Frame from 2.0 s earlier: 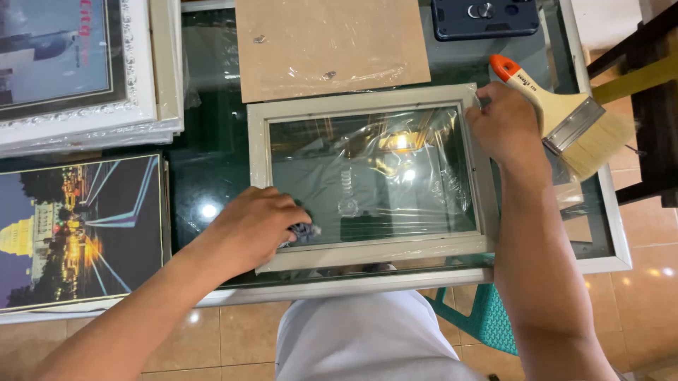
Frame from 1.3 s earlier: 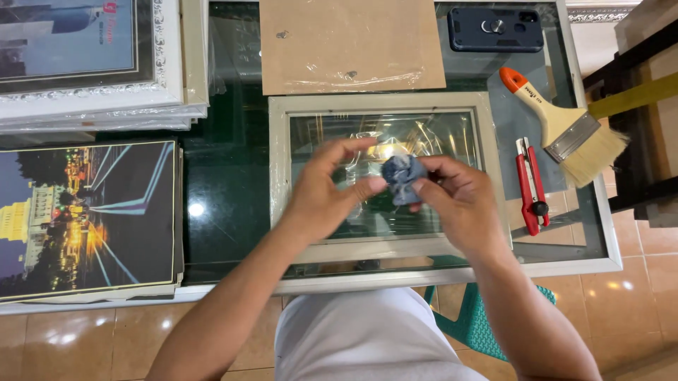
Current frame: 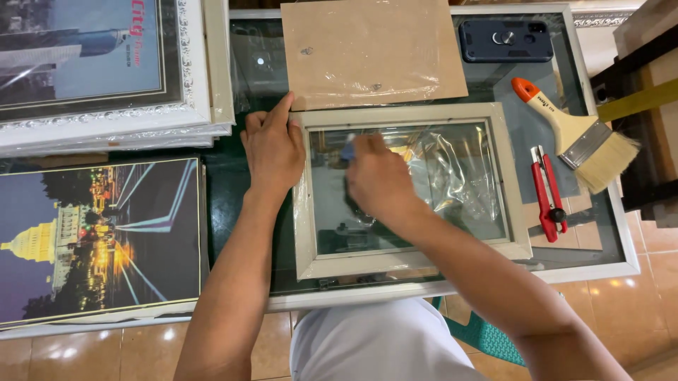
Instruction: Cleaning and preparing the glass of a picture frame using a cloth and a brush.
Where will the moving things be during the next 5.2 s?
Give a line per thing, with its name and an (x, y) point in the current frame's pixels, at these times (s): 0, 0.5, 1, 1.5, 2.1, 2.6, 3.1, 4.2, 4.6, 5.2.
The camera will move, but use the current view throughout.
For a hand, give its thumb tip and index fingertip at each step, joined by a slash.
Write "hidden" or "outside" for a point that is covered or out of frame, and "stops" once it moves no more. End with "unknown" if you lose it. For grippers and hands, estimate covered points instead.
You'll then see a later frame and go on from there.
small blue cloth: (349, 149) (443, 134) (323, 208) (502, 218) (336, 228) (381, 197) (507, 188) (326, 177) (504, 156) (464, 138)
left hand: (294, 123)/(291, 96) (296, 124)/(293, 116) stops
right hand: (355, 168)/(358, 151) (444, 144)/(451, 131) (335, 214)/(319, 209) (521, 223)/(496, 224) (350, 223)/(325, 232) (390, 205)/(374, 209) (525, 191)/(501, 190) (337, 172)/(319, 169) (520, 159)/(502, 154) (478, 144)/(462, 126)

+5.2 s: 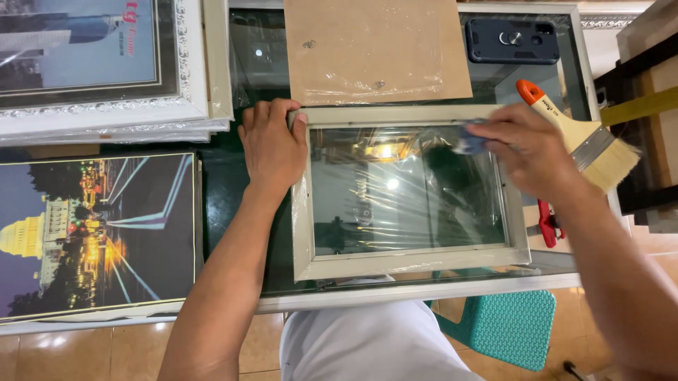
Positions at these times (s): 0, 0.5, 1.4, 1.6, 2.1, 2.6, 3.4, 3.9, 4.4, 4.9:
small blue cloth: (472, 140) (326, 141) (328, 149) (424, 146) (361, 207) (448, 137) (370, 217) (479, 179) (436, 162) (322, 146)
right hand: (486, 147)/(471, 127) (337, 138)/(327, 131) (339, 152)/(324, 141) (436, 149)/(426, 135) (372, 217)/(364, 203) (453, 145)/(454, 129) (377, 225)/(366, 209) (481, 188)/(487, 171) (438, 172)/(439, 154) (330, 154)/(321, 143)

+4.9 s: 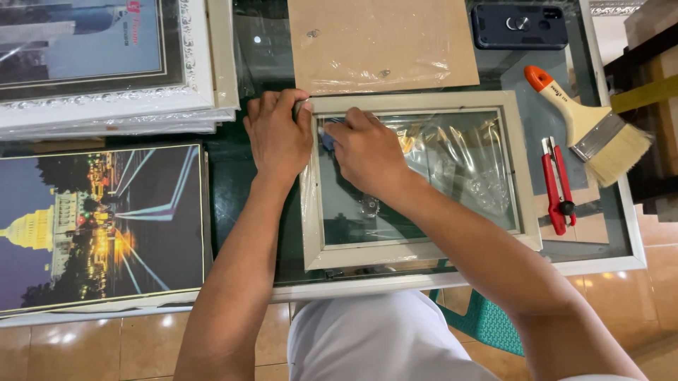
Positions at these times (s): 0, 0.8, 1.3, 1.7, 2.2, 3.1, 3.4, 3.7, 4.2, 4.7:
small blue cloth: (331, 134) (324, 133) (481, 119) (502, 170) (471, 212) (384, 191) (420, 176) (468, 163) (430, 162) (328, 156)
right hand: (339, 143)/(330, 132) (331, 139)/(327, 126) (485, 125)/(485, 119) (504, 176)/(498, 169) (493, 219)/(463, 216) (387, 200)/(377, 202) (428, 182)/(412, 174) (478, 167)/(466, 169) (442, 163)/(425, 158) (335, 158)/(323, 162)

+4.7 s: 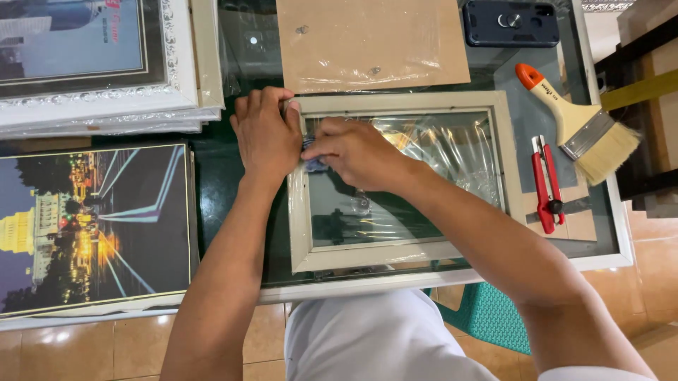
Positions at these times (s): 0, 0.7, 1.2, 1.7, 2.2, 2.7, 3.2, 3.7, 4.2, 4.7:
small blue cloth: (312, 155) (319, 128) (326, 223) (316, 125) (476, 125) (483, 182) (428, 216) (454, 189) (312, 193) (433, 165)
right hand: (320, 157)/(307, 161) (327, 126)/(322, 126) (334, 232)/(320, 229) (324, 126)/(328, 124) (484, 113)/(485, 110) (486, 193)/(480, 177) (457, 222)/(424, 220) (457, 200)/(447, 169) (325, 195)/(305, 198) (439, 173)/(428, 168)

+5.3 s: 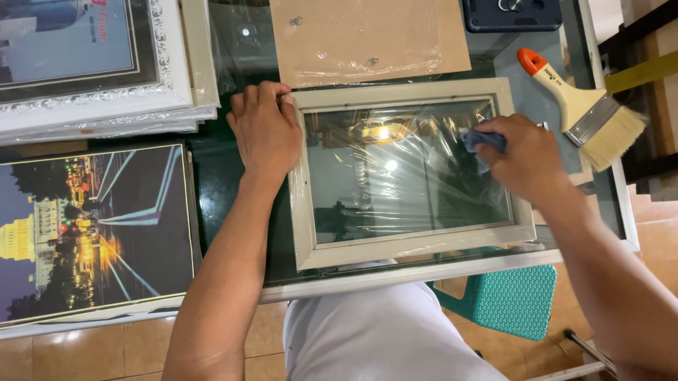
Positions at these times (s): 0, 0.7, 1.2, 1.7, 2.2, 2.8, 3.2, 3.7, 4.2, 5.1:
small blue cloth: (482, 145) (329, 227) (367, 186) (317, 113) (339, 122) (404, 117) (450, 114) (486, 102) (494, 139) (473, 209)
left hand: (284, 101)/(286, 95) (288, 101)/(285, 93) (364, 181)/(370, 167) (313, 134)/(299, 109) (341, 131)/(331, 120) (402, 129)/(400, 111) (446, 128)/(444, 113) (480, 115)/(482, 106) (475, 146)/(480, 146) (468, 210)/(477, 217)
right hand: (480, 148)/(475, 133) (342, 241)/(330, 241) (379, 181)/(377, 163) (504, 76)/(522, 62) (499, 88)/(509, 78) (500, 95)/(498, 88) stops

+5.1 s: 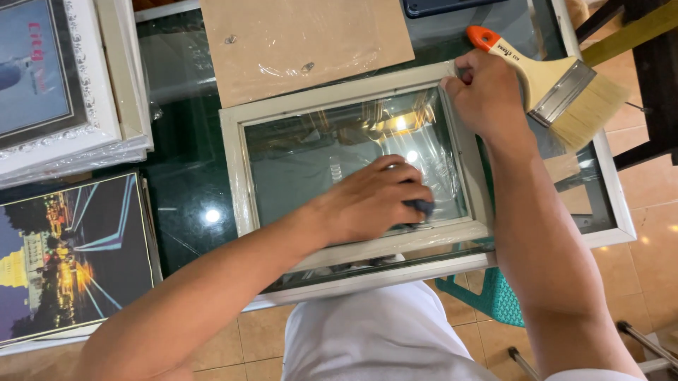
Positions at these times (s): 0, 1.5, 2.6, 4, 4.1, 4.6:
small blue cloth: (417, 208) (329, 204) (362, 130) (275, 253) (329, 218) (362, 205)
left hand: (410, 211)/(423, 217) (322, 204)/(313, 186) (226, 126)/(226, 112) (232, 126)/(233, 116) stops
right hand: (447, 79)/(456, 70) (343, 211)/(349, 189) (372, 158)/(356, 135) (289, 257)/(266, 250) (343, 227)/(322, 210) (362, 218)/(366, 201)

